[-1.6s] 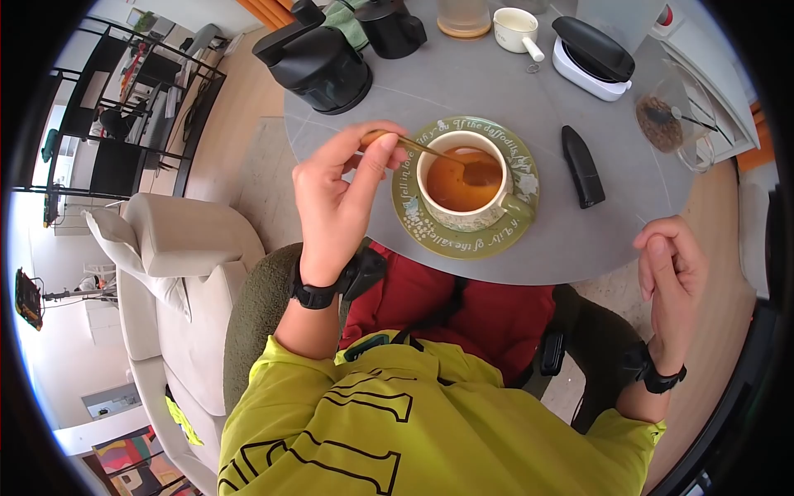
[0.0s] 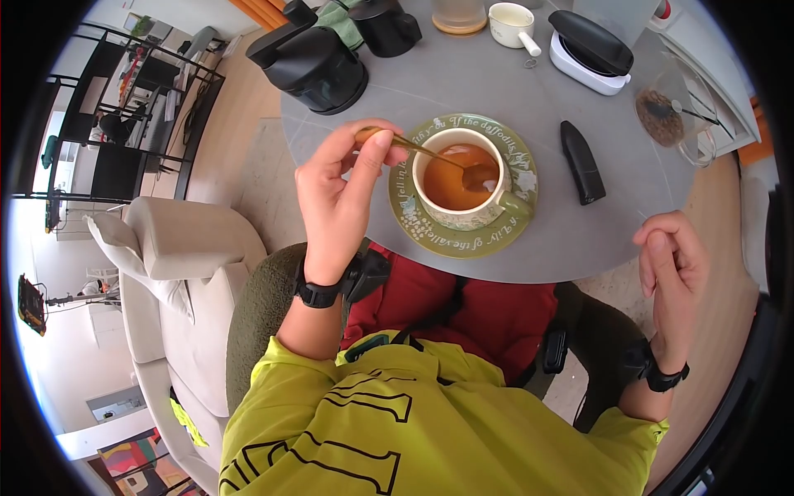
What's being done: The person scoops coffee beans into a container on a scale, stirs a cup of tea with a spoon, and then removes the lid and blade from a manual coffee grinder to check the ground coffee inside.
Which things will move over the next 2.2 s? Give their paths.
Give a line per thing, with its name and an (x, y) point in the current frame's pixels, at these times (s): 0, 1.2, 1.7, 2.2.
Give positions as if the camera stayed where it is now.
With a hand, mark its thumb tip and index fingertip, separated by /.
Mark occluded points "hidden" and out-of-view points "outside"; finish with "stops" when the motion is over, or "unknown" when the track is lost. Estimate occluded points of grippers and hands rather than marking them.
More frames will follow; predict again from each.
long gold spoon: (429, 153) (404, 161) (427, 143) (415, 168)
left hand: (387, 137)/(396, 132) (367, 143)/(372, 139) (384, 132)/(389, 126) (377, 145)/(383, 142)

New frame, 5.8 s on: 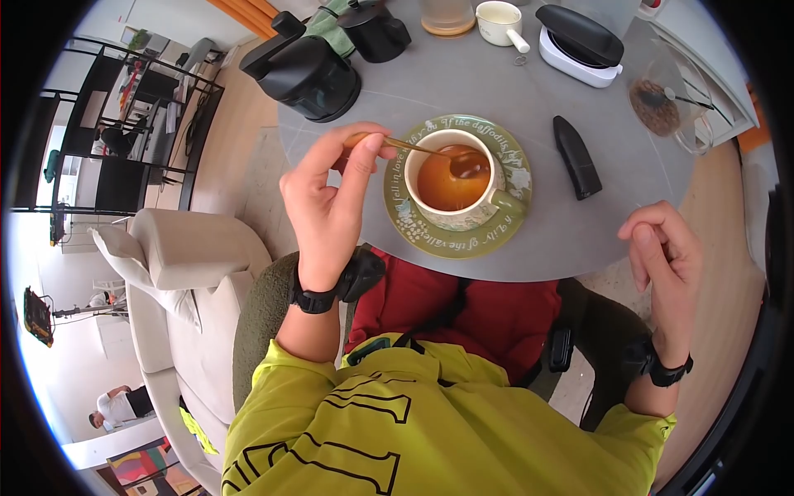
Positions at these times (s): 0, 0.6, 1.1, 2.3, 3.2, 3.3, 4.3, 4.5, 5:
long gold spoon: (419, 149) (406, 171) (410, 161) (408, 155) (397, 142) (385, 149) (388, 169) (408, 156) (401, 139)
left hand: (376, 139)/(384, 134) (364, 153)/(372, 150) (351, 144)/(361, 135) (352, 142)/(362, 133) (351, 141)/(357, 133) (341, 148)/(345, 140) (342, 149)/(349, 146) (366, 143)/(376, 138) (333, 134)/(344, 122)
right hand: (638, 222)/(628, 234) (628, 228)/(617, 238) (630, 479)/outside (617, 478)/outside (594, 372)/(578, 384) (593, 369)/(577, 380) (593, 347)/(571, 361) (592, 346)/(570, 360) (585, 463)/outside

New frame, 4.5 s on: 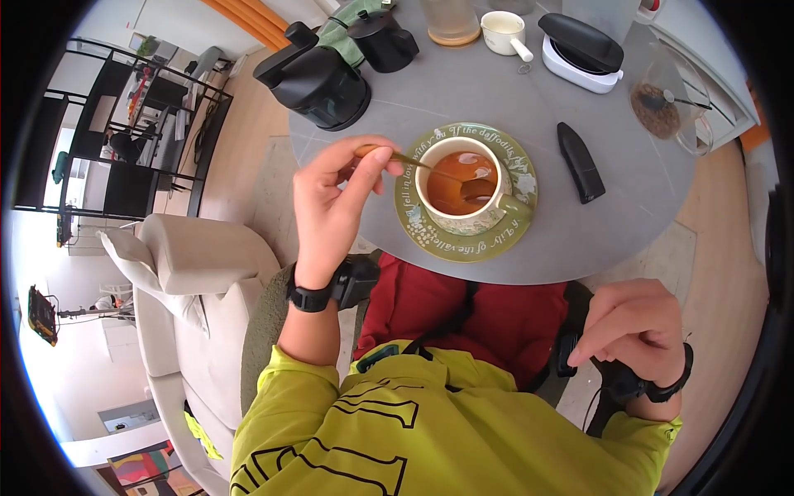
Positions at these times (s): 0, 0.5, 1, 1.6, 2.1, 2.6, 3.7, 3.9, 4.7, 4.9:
long gold spoon: (423, 165) (416, 149) (417, 148) (420, 147) (424, 169) (390, 169) (384, 185) (377, 179) (354, 173) (363, 175)
left hand: (385, 152)/(393, 148) (354, 143)/(363, 132) (361, 143)/(370, 132) (358, 145)/(366, 134) (382, 154)/(390, 151) (355, 159)/(359, 157) (327, 190)/(340, 177) (317, 186)/(332, 173) (318, 177)/(330, 164) (323, 175)/(335, 164)
right hand: (595, 341)/(575, 352) (593, 448)/(561, 485) (615, 483)/outside (579, 435)/(556, 442) (575, 420)/(581, 409) (571, 378)/(571, 372) (554, 348)/(552, 348) (546, 354)/(543, 354) (549, 358)/(552, 354) (550, 355)/(550, 352)

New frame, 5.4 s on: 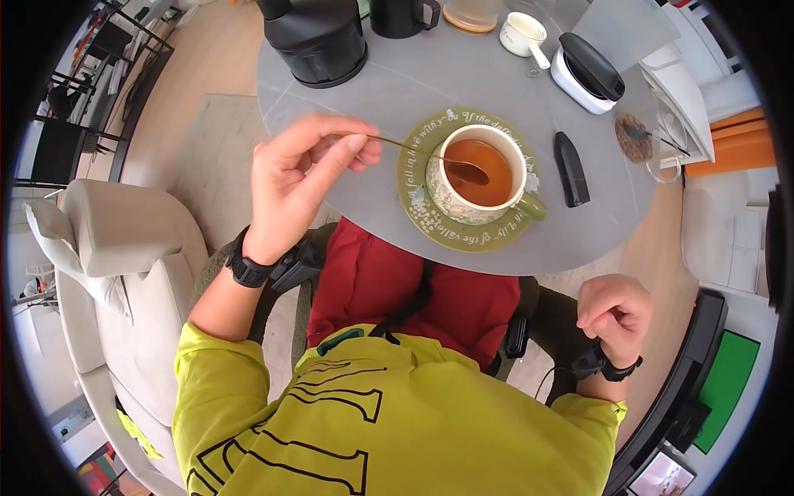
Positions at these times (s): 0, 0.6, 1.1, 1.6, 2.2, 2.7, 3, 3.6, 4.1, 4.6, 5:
long gold spoon: (412, 149) (395, 141) (372, 125) (356, 114) (348, 112) (349, 117) (349, 114) (345, 103) (343, 103) (345, 107) (356, 113)
floral teacup with green handle: (478, 174) (478, 174) (479, 174) (485, 171) (515, 185) (512, 193) (519, 192) (537, 156) (483, 173) stops
left hand: (356, 141)/(371, 130) (304, 125)/(328, 116) (284, 113)/(306, 107) (271, 106)/(291, 98) (269, 100)/(285, 95) (269, 103)/(283, 100) (263, 101)/(279, 100) (254, 101)/(272, 94) (244, 104)/(267, 94) (247, 107)/(269, 96) (261, 108)/(283, 100)
right hand: (590, 319)/(581, 320) (541, 217)/(534, 199) (525, 204)/(522, 217) (539, 190)/(537, 219) (590, 239)/(585, 235) (601, 279)/(585, 241) (607, 278)/(590, 239) (631, 192)/(593, 211) (558, 192)/(539, 221) (546, 191)/(530, 220) (533, 199)/(524, 216)

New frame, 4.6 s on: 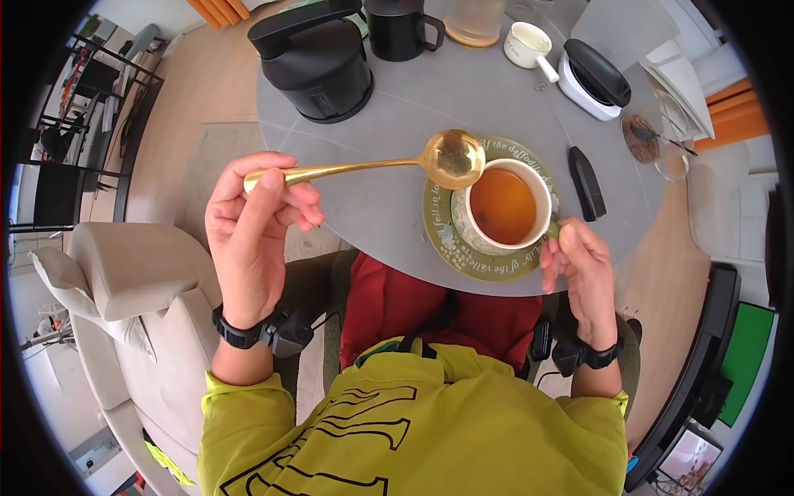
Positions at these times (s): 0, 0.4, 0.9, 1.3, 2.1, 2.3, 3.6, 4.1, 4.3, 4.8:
long gold spoon: (370, 165) (382, 170) (466, 191) (479, 187) (486, 183) (481, 207) (510, 187) (501, 215) (514, 198) (483, 212)
left hand: (263, 175)/(285, 158) (279, 176)/(301, 162) (390, 186)/(397, 163) (445, 188)/(448, 175) (449, 176)/(455, 164) (445, 190)/(451, 184) (478, 180)/(486, 171) (469, 195)/(476, 189) (484, 186)/(492, 178) (451, 195)/(454, 189)
right hand: (569, 222)/(554, 249) (557, 229)/(548, 244) (612, 301)/(608, 307) (641, 332)/(630, 338) (657, 302)/(638, 314) (658, 298)/(640, 310) (659, 299)/(637, 311) (653, 296)/(632, 310) stops

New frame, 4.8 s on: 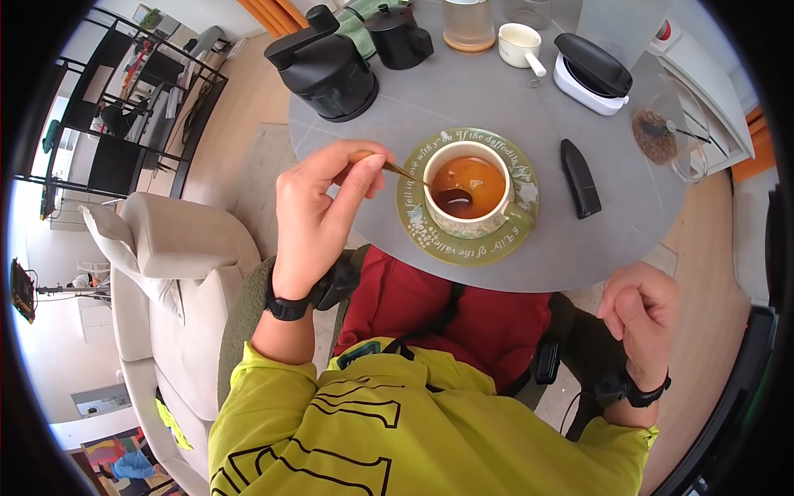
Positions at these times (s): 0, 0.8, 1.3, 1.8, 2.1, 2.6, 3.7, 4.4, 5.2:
long gold spoon: (411, 176) (407, 177) (434, 153) (419, 182) (434, 158) (416, 185) (434, 162) (435, 162) (432, 177)
left hand: (374, 159)/(384, 156) (369, 160)/(378, 158) (395, 145)/(407, 139) (385, 163)/(396, 162) (400, 153)/(415, 143) (379, 166)/(393, 164) (393, 153)/(411, 148) (393, 150)/(412, 144) (392, 162)/(411, 157)
right hand: (619, 288)/(602, 308) (617, 296)/(600, 314) (617, 297)/(601, 314) (611, 297)/(597, 312) (612, 296)/(599, 312) (608, 291)/(595, 309) (609, 292)/(594, 310) (607, 294)/(595, 310) (599, 291)/(588, 308)

